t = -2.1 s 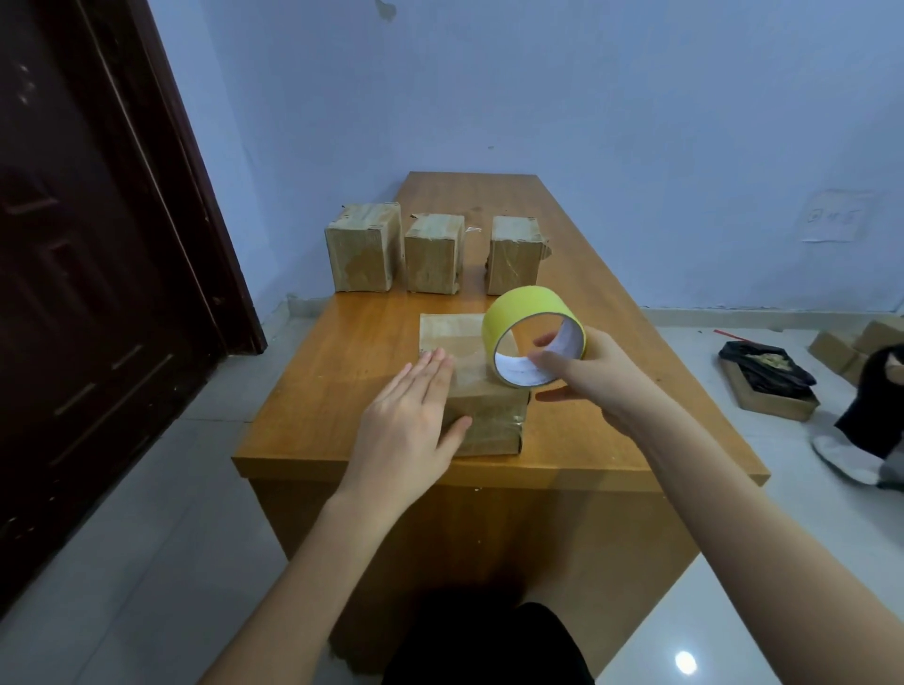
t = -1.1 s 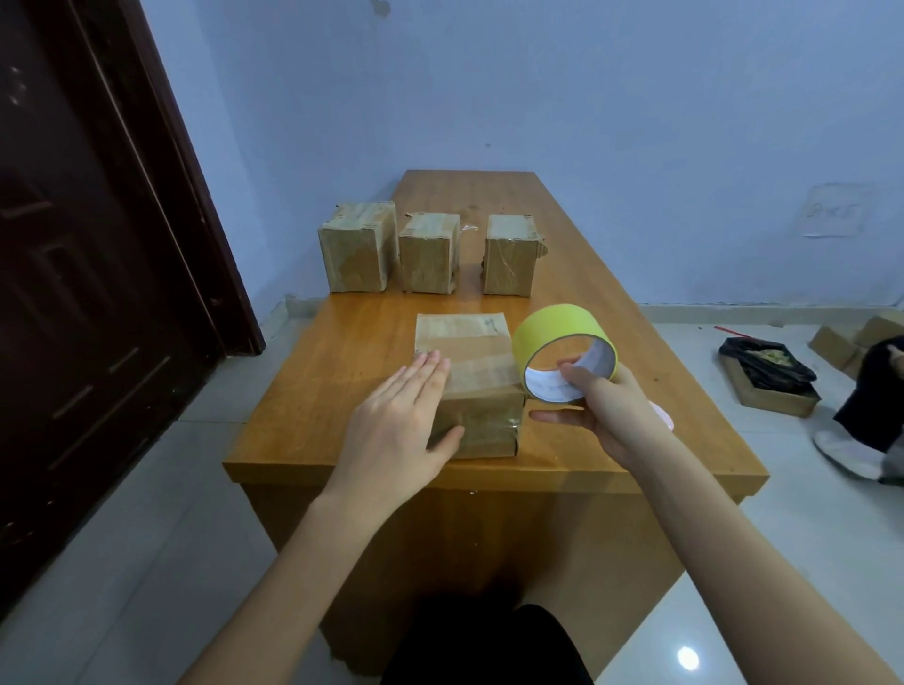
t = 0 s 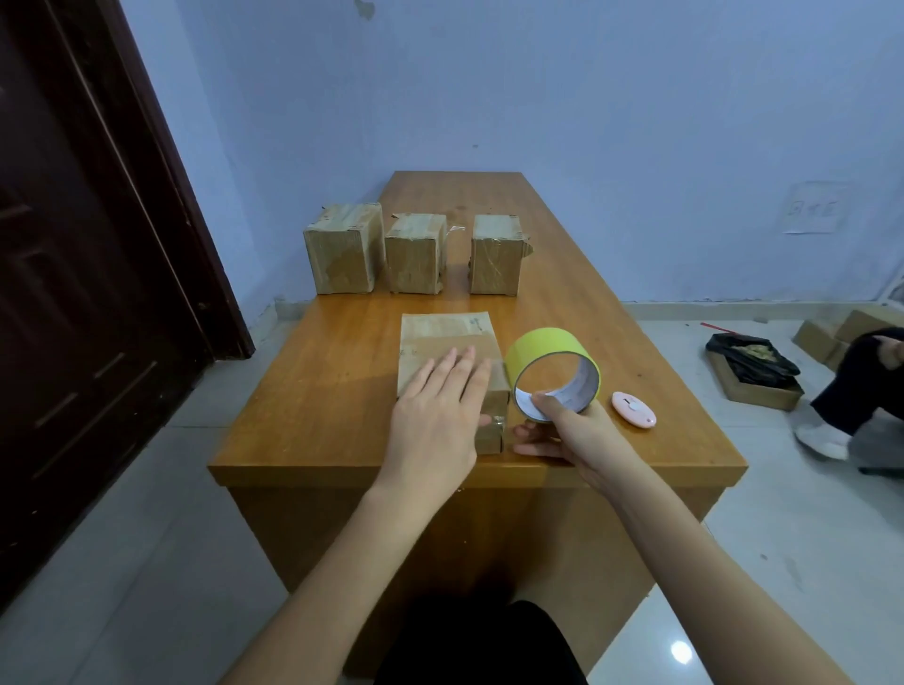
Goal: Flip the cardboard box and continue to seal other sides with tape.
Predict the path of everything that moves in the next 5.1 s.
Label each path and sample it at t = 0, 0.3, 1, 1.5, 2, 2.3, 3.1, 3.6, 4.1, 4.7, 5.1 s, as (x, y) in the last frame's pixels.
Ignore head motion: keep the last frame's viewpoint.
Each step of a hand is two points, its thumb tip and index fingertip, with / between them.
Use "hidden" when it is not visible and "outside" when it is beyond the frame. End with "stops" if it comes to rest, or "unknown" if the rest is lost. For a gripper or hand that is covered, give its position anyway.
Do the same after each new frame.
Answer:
small cardboard box: (453, 380) (452, 381) (451, 373) (470, 369) (475, 375) (478, 387) (469, 382) (478, 379) (476, 378) (484, 375) (488, 370)
yellow tape roll: (552, 374) (550, 375) (552, 369) (563, 354) (535, 335) (495, 330) (510, 327) (528, 327) (520, 324) (489, 302) (519, 306)
left hand: (493, 401)/(489, 341) (453, 407)/(434, 346) (506, 402)/(500, 344) (519, 393)/(504, 334) (483, 371)/(458, 305) (464, 382)/(446, 324) (469, 383)/(437, 316) (495, 387)/(468, 317) (478, 397)/(452, 340) (504, 372)/(470, 350) (503, 367)/(463, 316)
right hand: (529, 392)/(526, 400) (527, 392)/(526, 402) (520, 377)/(522, 384) (538, 367)/(534, 371) (539, 351)/(534, 353) (513, 327)/(508, 331) (510, 350)/(513, 337) (540, 346)/(537, 337) (533, 336)/(533, 333) (520, 275)/(511, 267) (535, 300)/(546, 299)

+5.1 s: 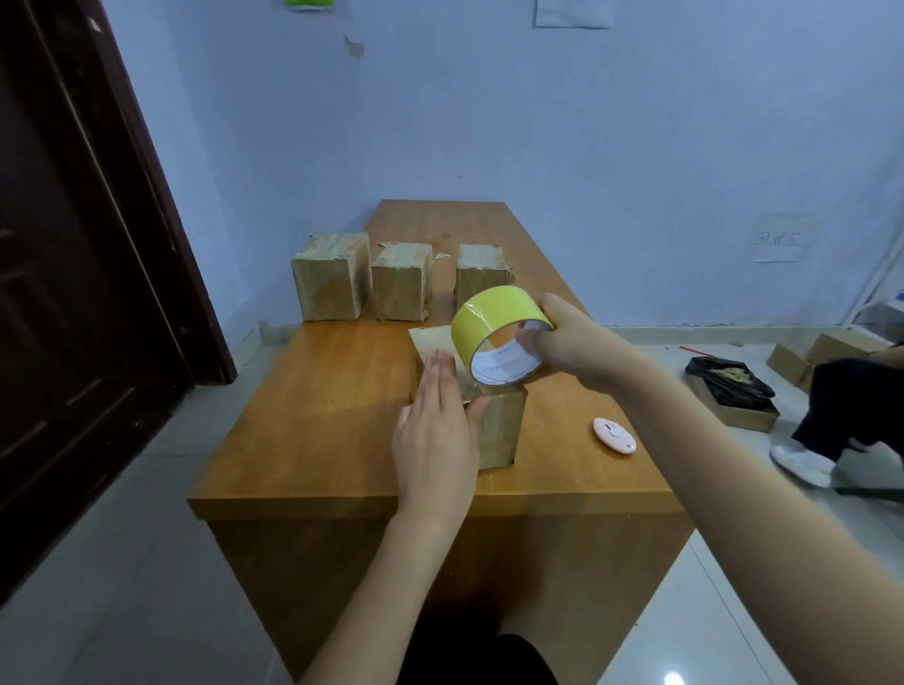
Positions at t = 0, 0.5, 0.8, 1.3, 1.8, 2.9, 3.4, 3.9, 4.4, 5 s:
small cardboard box: (472, 398) (471, 399) (472, 398) (473, 398) (475, 398) (473, 397) (466, 396) (450, 410) stops
yellow tape roll: (501, 335) (532, 345) (531, 347) (552, 358) (553, 347) (557, 391) (534, 381) (464, 362) (479, 367) (493, 366)
left hand: (486, 395)/(448, 345) (472, 399)/(444, 346) (473, 402)/(450, 351) (471, 401)/(458, 349) (478, 402)/(459, 354) (482, 414)/(497, 372) (456, 403)/(453, 350) (459, 408)/(423, 338) (438, 426)/(404, 369) (467, 422)/(424, 353)
right hand: (517, 330)/(527, 328) (540, 354)/(532, 349) (534, 361)/(533, 359) (544, 375)/(547, 371) (548, 359)/(555, 351) (541, 399)/(541, 408) (519, 400)/(523, 401) (481, 370)/(488, 367) (498, 375)/(502, 355) (509, 380)/(510, 365)

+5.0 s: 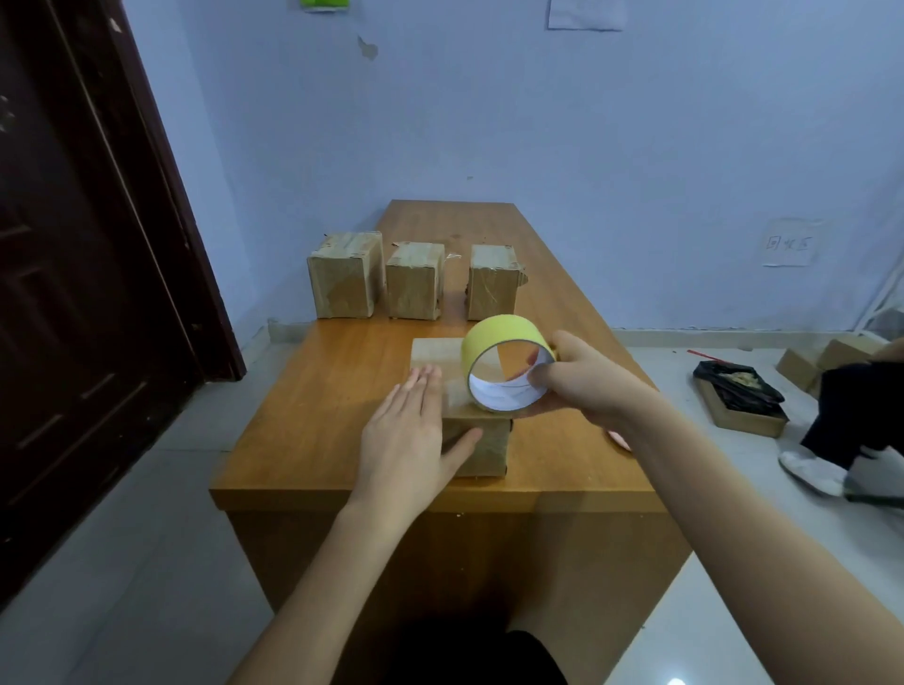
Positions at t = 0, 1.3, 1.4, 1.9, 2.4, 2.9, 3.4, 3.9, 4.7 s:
yellow tape roll: (508, 364) (520, 367) (519, 367) (562, 385) (559, 432) (562, 431) (551, 430) (548, 429) (549, 436)
pink oval mini cutter: (620, 438) (620, 438) (620, 438) (620, 438) (620, 438) (620, 438) (620, 438) (620, 438) (632, 421)
left hand: (484, 419)/(442, 351) (496, 430)/(476, 367) (490, 428)/(472, 378) (489, 432)/(474, 383) (493, 428)/(480, 377) (531, 422)/(513, 350) (524, 425)/(523, 360) (528, 424)/(537, 369) (506, 422)/(526, 410)
right hand: (525, 379)/(526, 364) (515, 381)/(519, 381) (520, 376)/(520, 376) (566, 398)/(562, 392) (580, 426)/(580, 431) (556, 445)/(572, 366) (520, 444)/(512, 383) (521, 447)/(515, 390) (631, 421)/(638, 418)

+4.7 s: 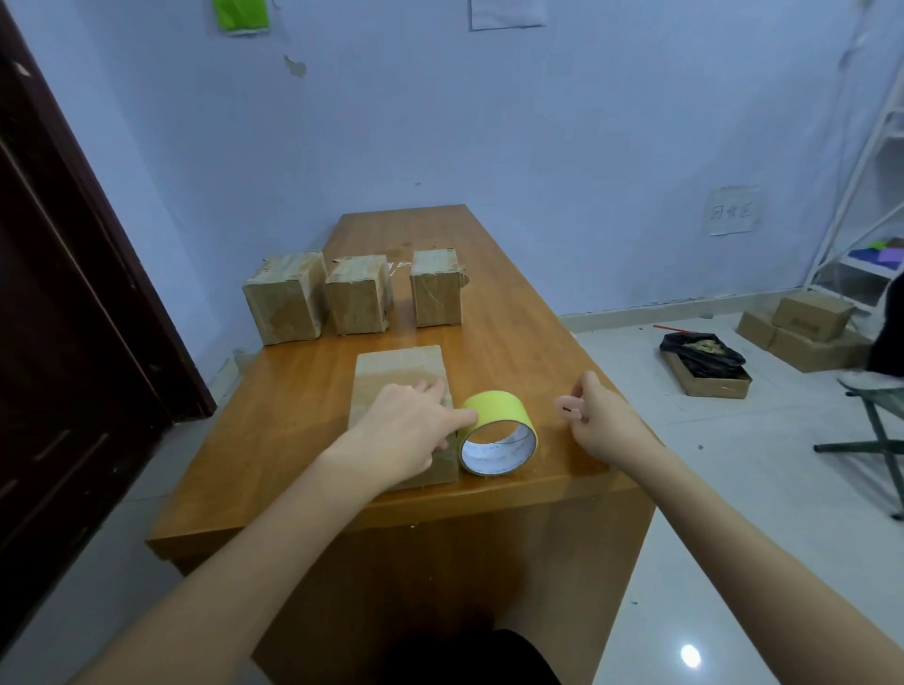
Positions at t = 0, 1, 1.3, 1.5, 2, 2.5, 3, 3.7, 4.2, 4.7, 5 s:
pink oval mini cutter: (571, 407) (508, 383) (496, 389) (487, 399) (468, 407) (460, 407) (471, 413) (499, 419) (559, 388) (600, 405) (598, 418)
left hand: (443, 427)/(463, 411) (459, 426)/(467, 412) (459, 428)/(449, 387) (457, 431)/(449, 381) (444, 449)/(446, 393) (444, 445)/(447, 386) (445, 443)/(446, 384) (447, 443)/(447, 382) (446, 446)/(445, 385) stops
right hand: (572, 406)/(579, 402) (492, 373)/(495, 397) (488, 378)/(484, 388) (483, 387)/(484, 385) (472, 379)/(464, 387) (465, 380)/(462, 396) (478, 392)/(463, 402) (510, 402)/(499, 394) (556, 368)/(546, 392) (609, 399)/(613, 412) (609, 407)/(629, 421)

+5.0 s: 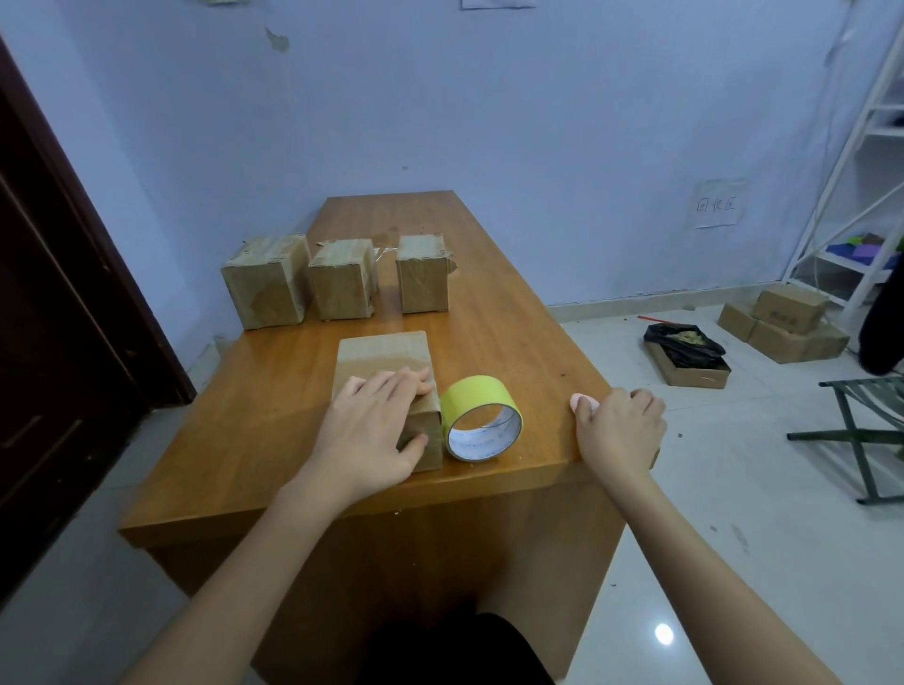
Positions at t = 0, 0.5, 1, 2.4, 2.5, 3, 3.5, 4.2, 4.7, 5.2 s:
yellow tape roll: (480, 418) (480, 418) (484, 425) (495, 412) (509, 391) (530, 403) (548, 413) (540, 419) stops
left hand: (430, 433)/(429, 377) (429, 432)/(429, 376) (430, 430)/(430, 372) (470, 434)/(432, 386) (465, 420)/(430, 376) (452, 392)/(436, 377) (461, 391)/(442, 367) (441, 428)/(433, 373) (444, 428)/(432, 368) (452, 432)/(428, 365)
right hand: (594, 395)/(614, 408) (476, 351)/(476, 340) (441, 385)/(463, 402) (431, 378)/(450, 377) (438, 357)/(453, 359) (503, 398)/(505, 397) (496, 408)/(492, 369) (433, 385)/(436, 372) (442, 380)/(440, 387) (440, 388)/(449, 402)

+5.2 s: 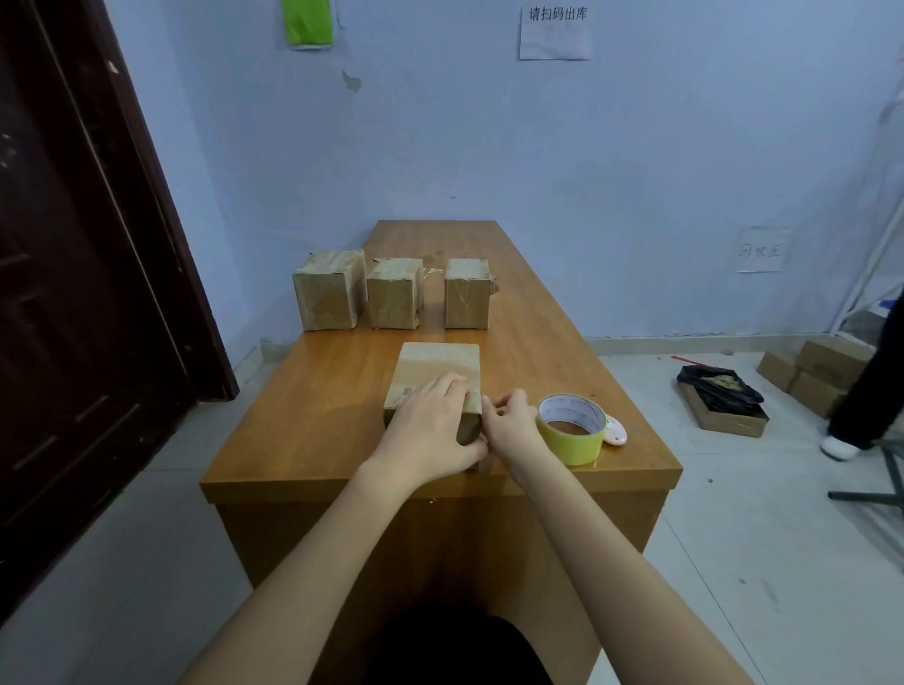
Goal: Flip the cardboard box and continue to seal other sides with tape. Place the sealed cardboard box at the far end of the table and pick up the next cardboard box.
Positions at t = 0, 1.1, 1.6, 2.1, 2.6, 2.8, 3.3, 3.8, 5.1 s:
small cardboard box: (434, 403) (435, 383) (453, 399) (488, 349) (559, 318) (559, 292) (545, 293) (548, 291) (548, 286)
small cardboard box with ragged tape: (468, 294) (468, 294) (468, 294) (468, 294) (468, 294) (468, 294) (468, 294) (472, 291) (463, 334)
left hand: (492, 429)/(474, 369) (438, 361)/(413, 339) (447, 363)/(418, 344) (499, 311)/(474, 294) (589, 309)/(552, 294) (592, 282)/(551, 264) (570, 285)/(536, 267) (501, 247)/(491, 235) (453, 301)/(423, 288)
right hand: (482, 392)/(488, 406) (463, 382)/(453, 387) (499, 363)/(493, 359) (508, 310)/(518, 310) (590, 282)/(579, 294) (605, 262)/(594, 275) (580, 276)/(578, 288) (544, 248)/(547, 246) (481, 302)/(489, 300)

